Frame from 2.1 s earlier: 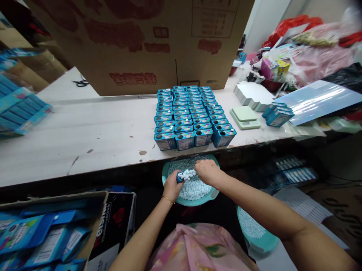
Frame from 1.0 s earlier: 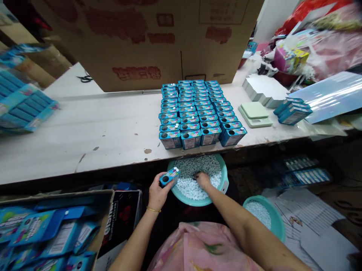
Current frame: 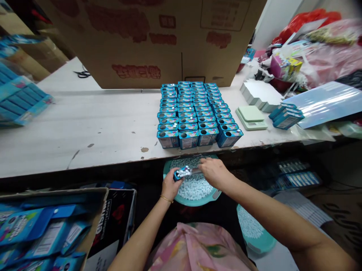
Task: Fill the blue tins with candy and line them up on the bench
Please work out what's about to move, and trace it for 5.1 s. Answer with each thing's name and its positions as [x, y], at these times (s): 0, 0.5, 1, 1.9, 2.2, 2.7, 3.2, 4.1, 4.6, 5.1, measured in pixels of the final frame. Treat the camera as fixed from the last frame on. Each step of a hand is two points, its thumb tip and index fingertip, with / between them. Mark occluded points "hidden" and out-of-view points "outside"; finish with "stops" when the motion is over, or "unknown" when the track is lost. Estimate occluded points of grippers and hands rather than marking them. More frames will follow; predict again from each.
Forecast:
blue candy tin: [182, 174] [178, 173] [160, 176] [177, 174] [166, 176] [170, 176] [180, 175] [182, 173] [170, 149] [169, 142]
metal scoop: [193, 171] [206, 168] [187, 175] [198, 169] [190, 179] [189, 169] [191, 173] [203, 175] [198, 175] [194, 175]
left hand: [182, 178]/[181, 170] [180, 177]/[177, 169] [164, 179]/[159, 172] [179, 178]/[176, 170] [170, 179]/[165, 173] [174, 179]/[170, 171] [182, 180]/[179, 171] [184, 178]/[178, 170] [169, 156]/[165, 145] [169, 153]/[155, 140]
right hand: [204, 170]/[202, 173] [217, 167]/[213, 169] [196, 175]/[192, 174] [212, 167]/[209, 170] [197, 179]/[193, 179] [204, 169]/[197, 169] [202, 172]/[200, 174] [216, 174]/[212, 177] [210, 175]/[203, 176] [208, 176]/[201, 171]

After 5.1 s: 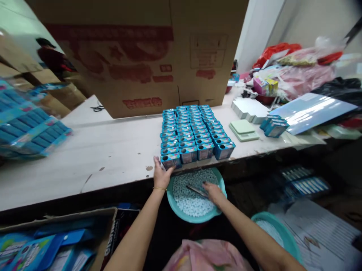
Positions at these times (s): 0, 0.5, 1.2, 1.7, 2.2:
teal basin of candy: [196, 194] [198, 198] outside [108, 174] [80, 160]
left hand: [172, 170]/[159, 160] [177, 201]/[174, 196] outside [24, 222]/[25, 210] [110, 253]/[108, 229]
right hand: [210, 190]/[204, 186] [223, 199]/[222, 199] [210, 245]/[212, 242] [132, 169]/[134, 169] [147, 182]/[139, 175]

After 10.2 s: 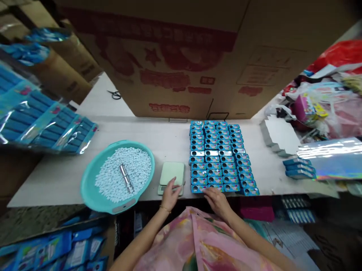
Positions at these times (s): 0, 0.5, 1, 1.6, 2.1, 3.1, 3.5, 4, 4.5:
blue candy tin: [199, 189] [197, 189] [197, 196] [193, 190] [196, 190] [196, 190] [196, 190] [196, 190] [192, 190]
teal basin of candy: [119, 176] [120, 176] [120, 177] [112, 176] [119, 177] [87, 177] stops
pale green digital scale: [171, 178] [171, 181] [168, 181] [170, 179] [169, 179] [156, 171] stops
left hand: [182, 187]/[177, 177] [140, 183]/[136, 179] [124, 183]/[121, 177] [120, 185]/[114, 177] [89, 188]/[87, 191] [108, 169]/[108, 171] [85, 181]/[87, 179] [93, 185]/[93, 182] [93, 188]/[93, 185]
right hand: [206, 195]/[201, 192] [198, 194]/[193, 193] [173, 194]/[169, 186] [201, 197]/[194, 188] [174, 183]/[173, 172] [172, 189]/[169, 185] [166, 186]/[161, 181] [163, 185]/[162, 185] [194, 196]/[193, 192]

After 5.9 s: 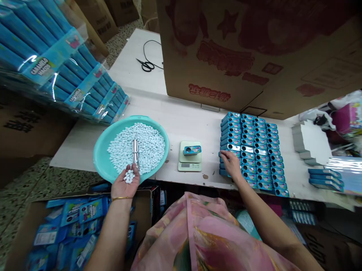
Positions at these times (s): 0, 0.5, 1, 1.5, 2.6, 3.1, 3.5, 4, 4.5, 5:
blue candy tin: [192, 151] [192, 151] [192, 151] [192, 151] [192, 151] [190, 137] [186, 105] stops
blue candy tin: [226, 173] [226, 173] [226, 173] [226, 173] hidden hidden hidden [229, 172] [192, 153] [192, 151]
handful of pale blue candies: [129, 176] [135, 171] [169, 168] [178, 161] [146, 170] [147, 172] [154, 170] [163, 168] [167, 171] [171, 170]
left hand: [126, 171]/[128, 166] [131, 166]/[133, 161] [169, 160]/[175, 156] [179, 154]/[181, 152] [146, 166]/[148, 161] [147, 167]/[148, 159] unknown
right hand: [221, 154]/[218, 151] [217, 159]/[215, 156] [173, 168]/[170, 164] [185, 160]/[182, 158] [208, 150]/[207, 145] [195, 138]/[191, 131] [191, 105]/[187, 97] [235, 179]/[231, 175] [198, 158]/[195, 159] [172, 188]/[168, 184]

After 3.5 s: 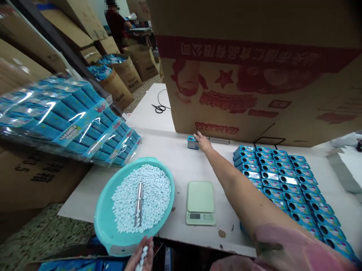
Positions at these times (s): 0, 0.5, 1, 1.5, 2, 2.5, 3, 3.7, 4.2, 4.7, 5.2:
blue candy tin: hidden [256, 233] [202, 206] [202, 201] stops
handful of pale blue candies: [156, 234] [166, 231] [171, 236] [176, 236] [183, 235] [189, 235] hidden hidden hidden hidden hidden
right hand: [199, 143]/[194, 135] [267, 248]/[260, 240] [209, 214]/[207, 214] [176, 266]/[172, 257] [177, 268]/[176, 265] [192, 234]/[186, 232] [201, 206]/[195, 201] [237, 261]/[225, 249] [240, 238]/[231, 230] [244, 234]/[237, 227] [173, 248]/[171, 240]

